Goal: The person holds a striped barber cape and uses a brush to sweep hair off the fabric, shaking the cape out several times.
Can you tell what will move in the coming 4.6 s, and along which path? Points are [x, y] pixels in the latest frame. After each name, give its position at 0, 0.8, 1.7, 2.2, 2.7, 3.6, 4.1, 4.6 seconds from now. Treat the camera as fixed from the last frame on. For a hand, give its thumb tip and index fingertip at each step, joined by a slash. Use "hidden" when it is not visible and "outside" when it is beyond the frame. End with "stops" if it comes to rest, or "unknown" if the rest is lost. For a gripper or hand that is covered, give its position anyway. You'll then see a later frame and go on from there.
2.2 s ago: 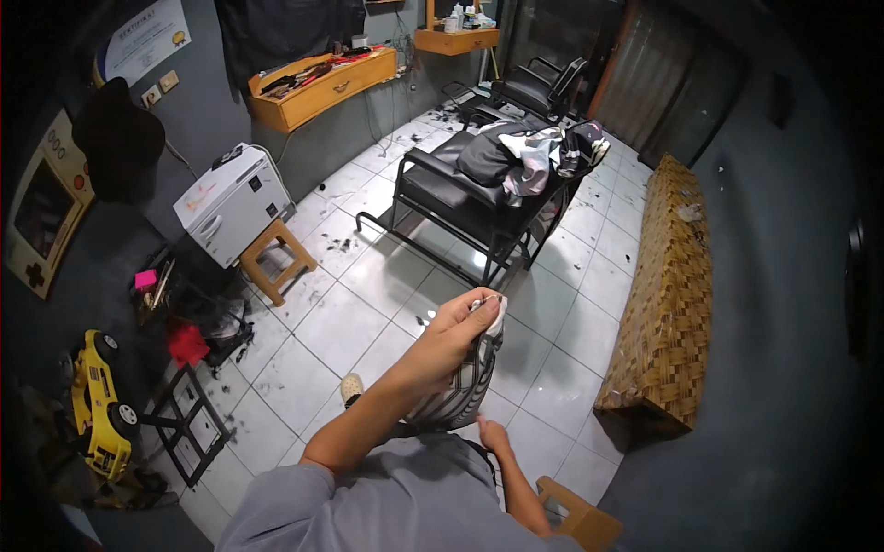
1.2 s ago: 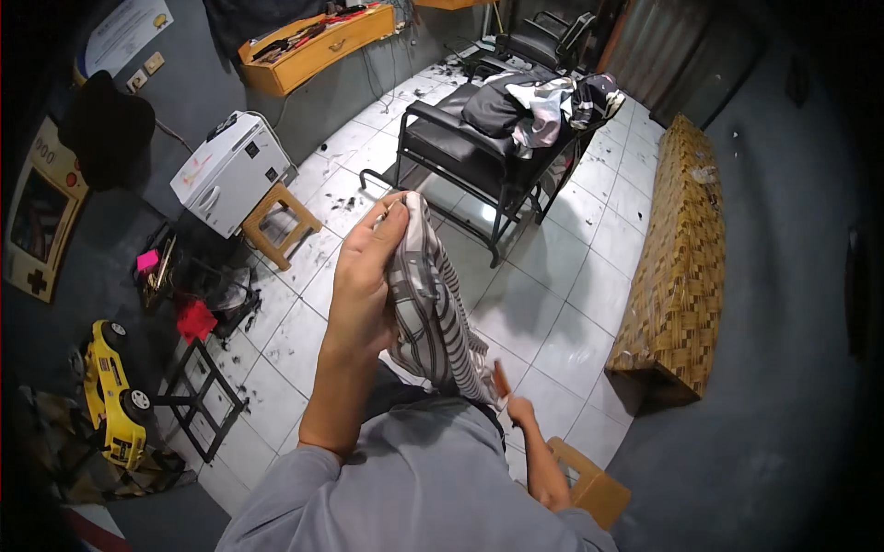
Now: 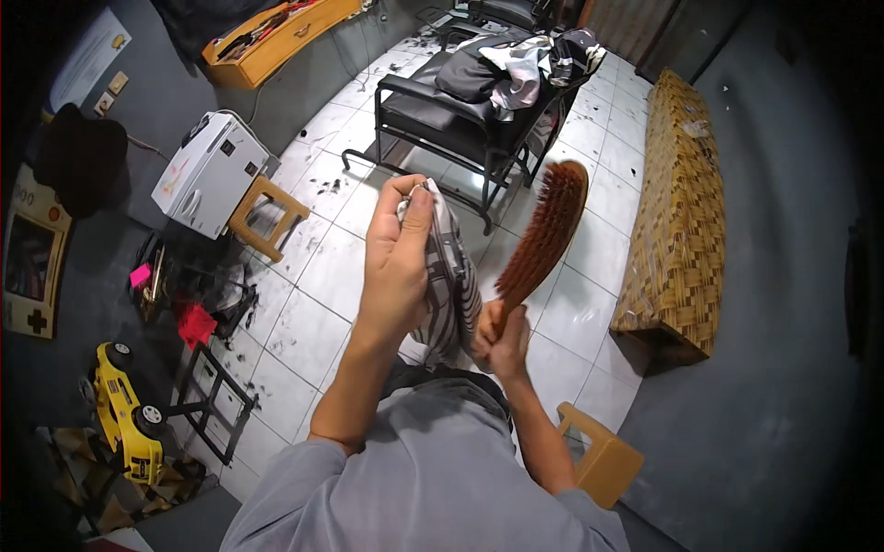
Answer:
striped cloth cape: [449, 283] [410, 292] [426, 295] [398, 279] [451, 293] [438, 319] [390, 299] [436, 311]
brown wooden brush: [543, 237] [490, 262] [511, 269] [472, 352] [517, 231] [506, 229] [495, 362] [467, 283]
left hand: [421, 188]/[436, 180] [372, 191]/[371, 169] [397, 195]/[416, 175] [352, 176]/[362, 139] [433, 203]/[442, 171] [424, 259]/[452, 221] [359, 224]/[366, 191] [436, 229]/[445, 213]
right hand: [514, 303]/[486, 320] [505, 301]/[497, 325] [522, 307]/[513, 327] [485, 359]/[491, 363] [513, 297]/[493, 320] [516, 302]/[499, 330] [505, 367]/[511, 374] [480, 316]/[471, 328]

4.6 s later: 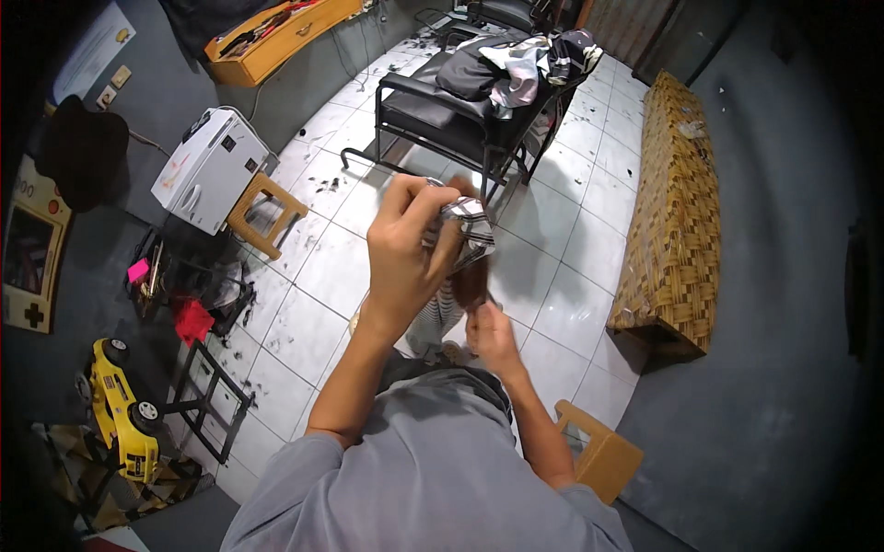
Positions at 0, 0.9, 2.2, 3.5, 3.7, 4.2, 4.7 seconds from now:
striped cloth cape: [445, 290] [431, 323] [417, 272] [466, 318] [444, 308] [405, 277] [435, 318]
brown wooden brush: [470, 273] [470, 229] [479, 356] [491, 270] [467, 304] [488, 340] [443, 303]
left hand: [445, 211]/[454, 194] [439, 203]/[447, 207] [384, 170]/[419, 173] [481, 259]/[490, 248] [457, 236]/[484, 215] [367, 169]/[385, 164] [444, 179]/[451, 184]
right hand: [482, 305]/[474, 318] [479, 297]/[463, 310] [485, 352]/[493, 362] [514, 304]/[502, 322] [482, 303]/[473, 328] [499, 347]/[508, 361] [456, 316]/[455, 325]

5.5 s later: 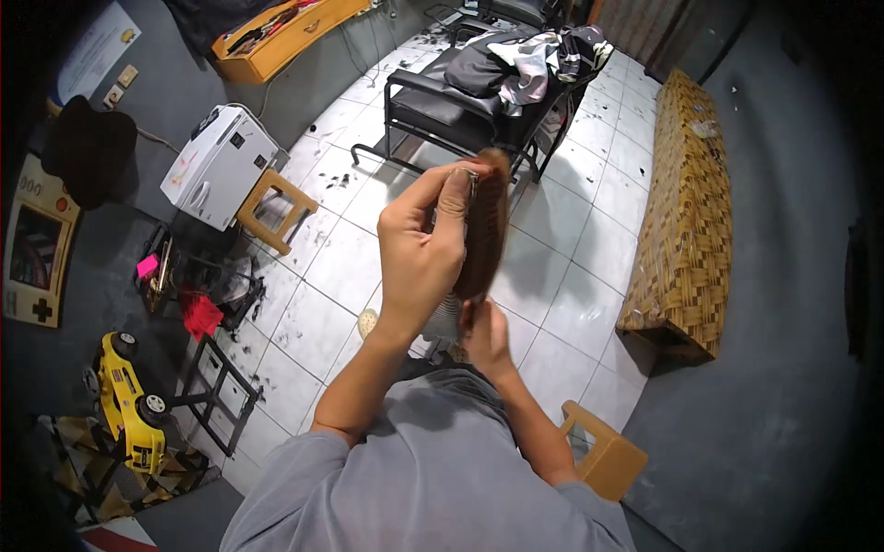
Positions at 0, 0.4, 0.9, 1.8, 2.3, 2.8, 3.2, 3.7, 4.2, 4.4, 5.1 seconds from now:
striped cloth cape: [443, 317] [418, 266] [437, 281] [447, 265] [458, 248] [479, 249] [464, 233] [454, 282] [474, 279] [458, 288] [446, 321]
brown wooden brush: [486, 230] [482, 347] [475, 229] [482, 236] [503, 341] [560, 226] [494, 335] [516, 235] [568, 220] [508, 216] [530, 202]
left hand: [465, 168]/[484, 167] [385, 145]/[410, 134] [440, 175]/[452, 152] [427, 194]/[460, 154] [410, 159]/[426, 122] [452, 182]/[472, 140] [447, 182]/[461, 133] [453, 212]/[462, 189] [437, 207]/[432, 192] [455, 224]/[448, 207] [455, 249]/[450, 237]
right hand: [479, 298]/[464, 302] [488, 350]/[496, 363] [483, 292]/[463, 310] [487, 298]/[473, 310] [510, 348]/[513, 357] [537, 290]/[511, 297] [503, 341]/[507, 351] [496, 292]/[500, 287] [500, 287]/[523, 269] [455, 300]/[493, 268] [472, 281]/[488, 268]

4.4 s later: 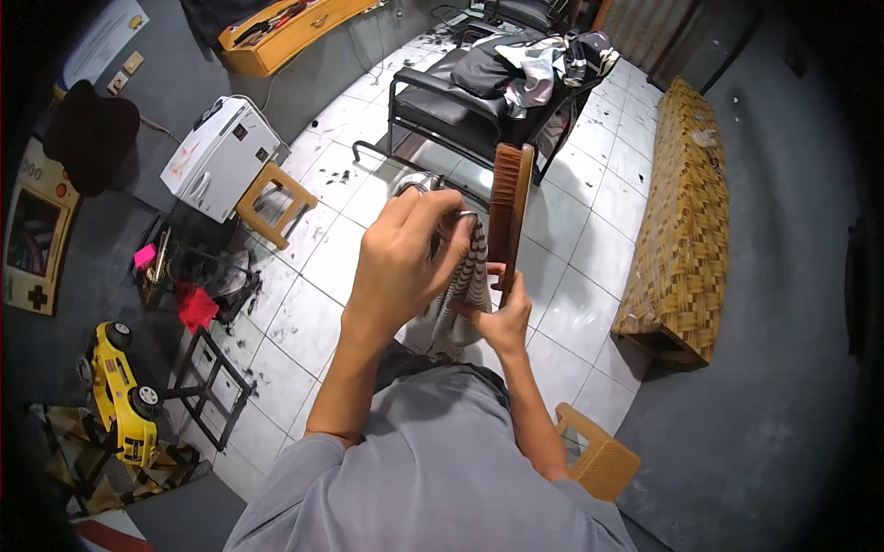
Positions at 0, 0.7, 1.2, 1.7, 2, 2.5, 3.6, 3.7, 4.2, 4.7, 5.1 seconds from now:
striped cloth cape: [460, 283] [447, 317] [453, 284] [493, 323] [462, 309] [365, 272] [198, 300] [196, 308] [178, 328] [158, 315] [199, 327]
brown wooden brush: [508, 214] [531, 201] [546, 204] [580, 172] [529, 234] [482, 334] [335, 241] [305, 249] [379, 308] [334, 309] [420, 314]
left hand: [460, 218]/[454, 201] [459, 244]/[454, 231] [425, 210]/[407, 200] [510, 275]/[492, 272] [489, 215]/[473, 234] [313, 180]/[294, 213] [194, 246]/[207, 241] [195, 256]/[205, 249] [167, 256]/[171, 231] [148, 233]/[127, 206] [199, 279]/[185, 232]
right hand: [455, 296]/[492, 265] [472, 278]/[488, 265] [514, 284]/[520, 280] [562, 227]/[570, 241] [518, 296]/[500, 315] [488, 344]/[496, 358] [332, 303]/[326, 326] [291, 316]/[293, 335] [381, 334]/[389, 344] [341, 322]/[351, 322] [425, 323]/[427, 339]

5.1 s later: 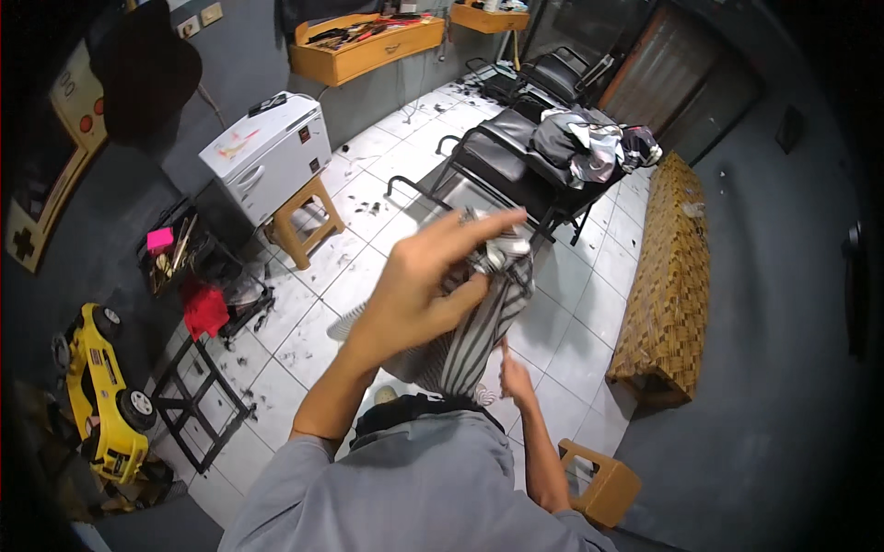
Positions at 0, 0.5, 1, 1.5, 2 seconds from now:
striped cloth cape: [477, 324] [483, 309] [485, 315] [489, 254] [520, 287]
brown wooden brush: [504, 346] [522, 314] [545, 267] [483, 370] [542, 257]
left hand: [480, 272]/[514, 219] [484, 227]/[500, 206] [496, 246]/[503, 230] [503, 149]/[496, 120] [536, 211]/[546, 201]
right hand: [510, 354]/[506, 369] [470, 382]/[473, 381] [524, 327]/[506, 343] [491, 381]/[493, 386] [532, 316]/[513, 334]

